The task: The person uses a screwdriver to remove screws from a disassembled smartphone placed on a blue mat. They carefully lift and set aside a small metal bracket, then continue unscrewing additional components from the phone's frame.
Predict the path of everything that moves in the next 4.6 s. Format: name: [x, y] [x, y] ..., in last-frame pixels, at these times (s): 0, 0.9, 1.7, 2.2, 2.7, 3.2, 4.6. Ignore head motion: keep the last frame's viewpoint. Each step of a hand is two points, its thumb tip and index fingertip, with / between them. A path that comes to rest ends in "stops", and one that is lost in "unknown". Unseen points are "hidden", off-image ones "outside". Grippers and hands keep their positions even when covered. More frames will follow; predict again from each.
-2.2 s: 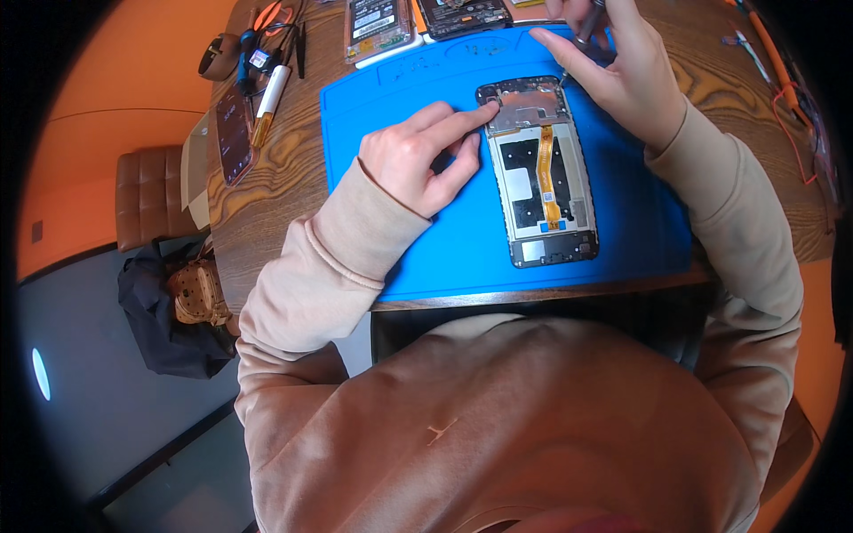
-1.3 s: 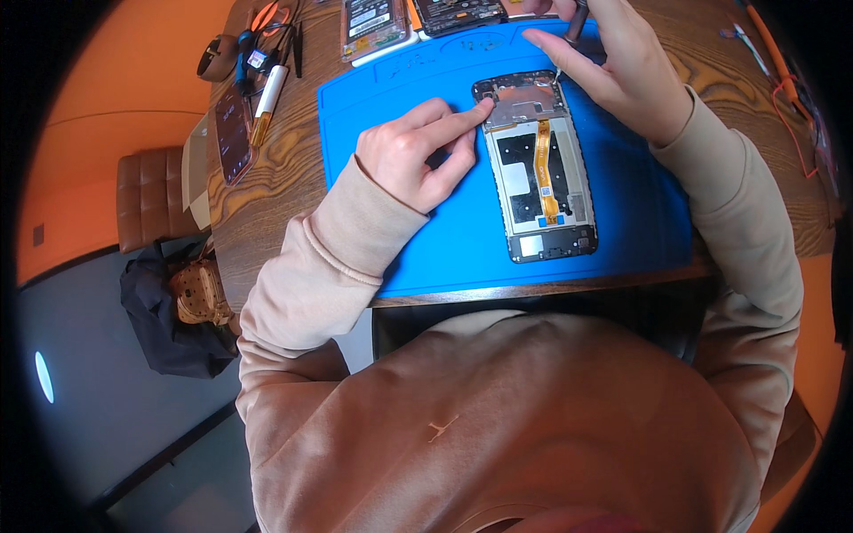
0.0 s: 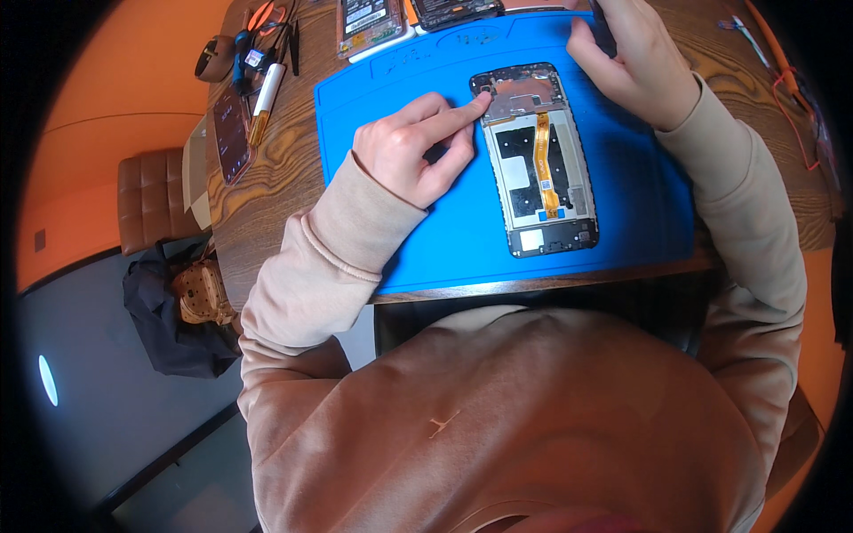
gray precision screwdriver: [596, 13] [572, 25] [570, 29] [568, 29] [568, 24] [564, 24] [584, 21]
right hand: [566, 20]/[563, 1] [551, 16]/outside [552, 14]/outside [548, 23]/[561, 3] [549, 34]/[556, 2] [547, 32]/outside [569, 31]/[581, 1]

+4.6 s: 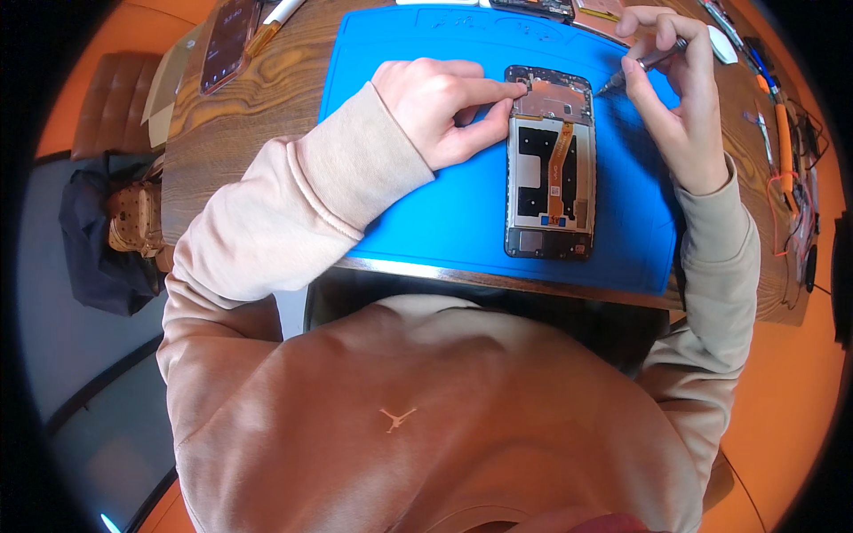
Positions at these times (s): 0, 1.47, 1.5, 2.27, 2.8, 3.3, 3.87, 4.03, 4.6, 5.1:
gray precision screwdriver: [644, 64] [641, 82] [641, 82] [645, 87] [645, 88] [648, 85] [646, 82] [646, 81] [624, 80] [619, 82]
right hand: [623, 65]/[653, 48] [621, 79]/[647, 60] [620, 79]/[647, 61] [620, 74]/[650, 66] [627, 79]/[655, 65] [632, 81]/[657, 56] [625, 79]/[662, 57] [619, 76]/[660, 54] [602, 85]/[641, 57] [587, 85]/[631, 61]

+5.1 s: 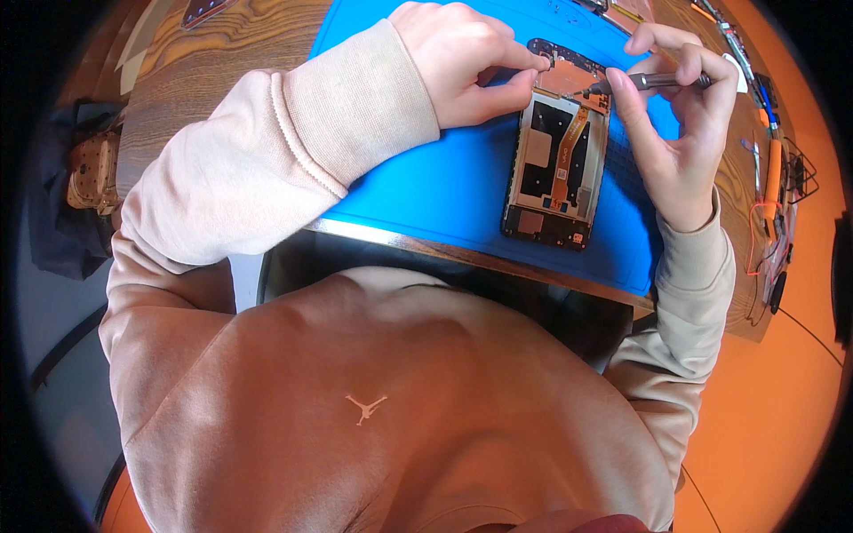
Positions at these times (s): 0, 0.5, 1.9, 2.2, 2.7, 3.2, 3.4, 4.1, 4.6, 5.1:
gray precision screwdriver: [648, 83] [647, 86] [647, 80] [641, 81] [637, 73] [641, 73] [639, 76] [639, 70] [687, 67] [659, 54]
right hand: [612, 78]/[667, 67] [612, 76]/[669, 76] [607, 60]/[663, 66] [622, 69]/[656, 74] [627, 68]/[661, 66] [613, 68]/[660, 60] [622, 72]/[663, 61] [613, 78]/[670, 60] [672, 36]/[717, 54] [640, 34]/[688, 42]

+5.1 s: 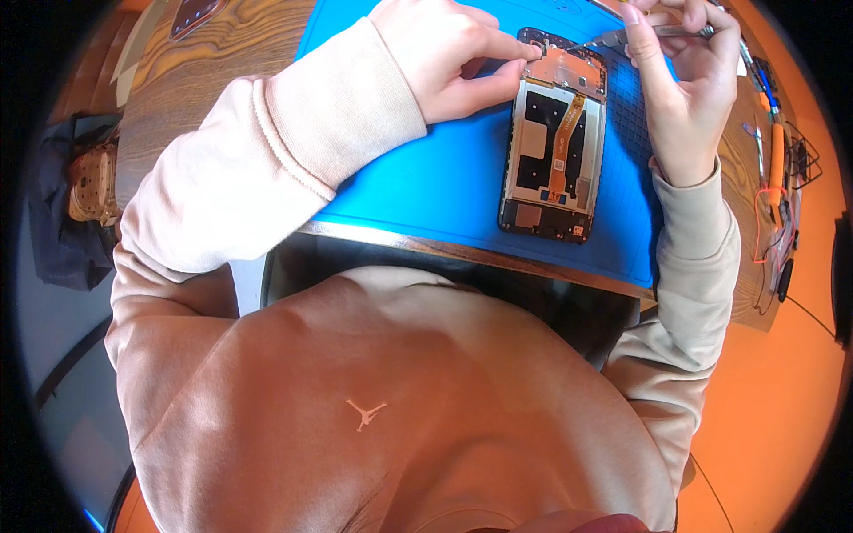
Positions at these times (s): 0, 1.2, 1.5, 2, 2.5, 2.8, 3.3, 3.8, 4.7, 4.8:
gray precision screwdriver: [650, 35] [663, 47] [668, 47] [662, 46] [683, 32] [680, 31] [665, 46] stops
disassembled smartphone with orange flex cable: [556, 135] [554, 135] [554, 136] [550, 137] [529, 123] [529, 123] [534, 136] [538, 138] [546, 140] [547, 141]
left hand: [511, 75]/[525, 61] [510, 74]/[522, 59] [510, 76]/[523, 57] [576, 83]/[563, 60] [606, 31]/[605, 20] [553, 1]/[598, 13] [519, 45]/[556, 49] [538, 52]/[557, 52] [535, 56]/[568, 53] [535, 56]/[569, 54]
right hand: [629, 16]/[679, 20] [647, 23]/[689, 27] [653, 15]/[695, 22] [651, 11]/[702, 25] [682, 14]/[706, 23] [678, 13]/[703, 20] [642, 25]/[675, 30] [648, 23]/[685, 33] [646, 41]/[673, 35] [645, 41]/[675, 32]

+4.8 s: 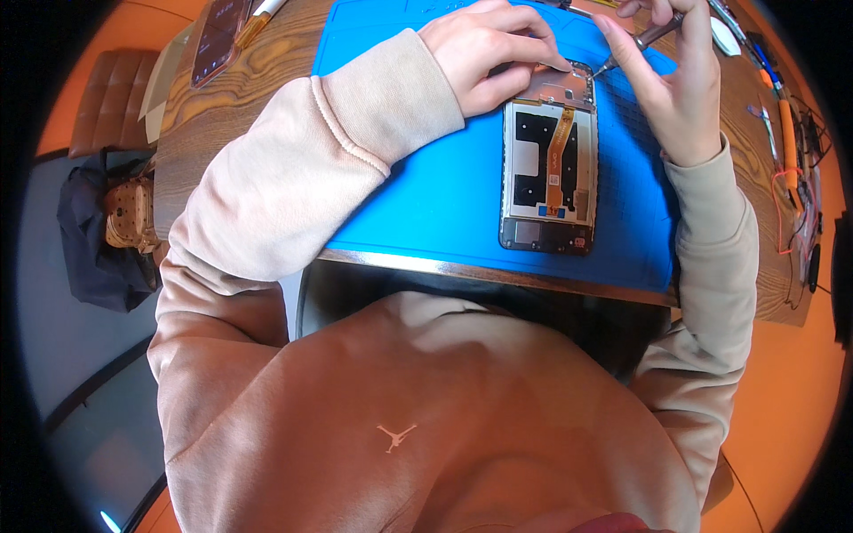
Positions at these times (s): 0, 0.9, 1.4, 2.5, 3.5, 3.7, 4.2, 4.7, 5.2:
gray precision screwdriver: [641, 41] [641, 44] [621, 24] [697, 22] [607, 31] [600, 30] stops
left hand: [526, 75]/[557, 67] [528, 61]/[561, 50] [526, 50]/[555, 37] [581, 35]/[580, 22] [500, 64]/[523, 54] [502, 65]/[525, 54] [507, 62]/[525, 49] stops
right hand: [626, 39]/[649, 22] [620, 36]/[649, 16] [588, 6]/outside outside/[735, 17] [581, 22]/[614, 3] [564, 27]/[596, 6] [578, 22]/[599, 1] [595, 36]/[604, 6] [585, 32]/outside

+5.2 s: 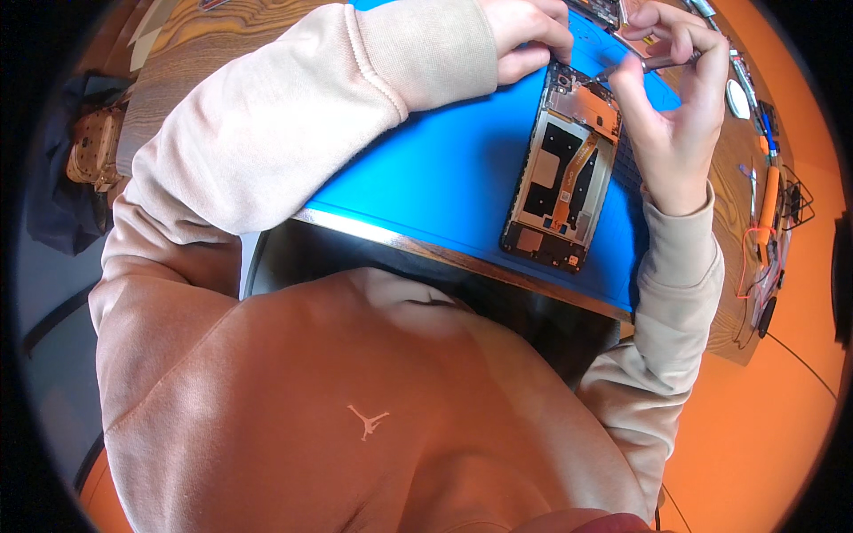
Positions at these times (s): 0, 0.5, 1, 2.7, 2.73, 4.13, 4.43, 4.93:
left hand: [543, 62]/[560, 54] [542, 63]/[561, 53] [543, 64]/[558, 54] [545, 79]/[577, 67] [544, 79]/[576, 67] [536, 75]/[568, 67] stops
right hand: [633, 64]/[665, 43] [626, 47]/[662, 42] [637, 43]/[676, 45] [634, 51]/[670, 47] [637, 57]/[669, 50] [638, 60]/[671, 49] [633, 53]/[671, 52] [634, 61]/[664, 37]

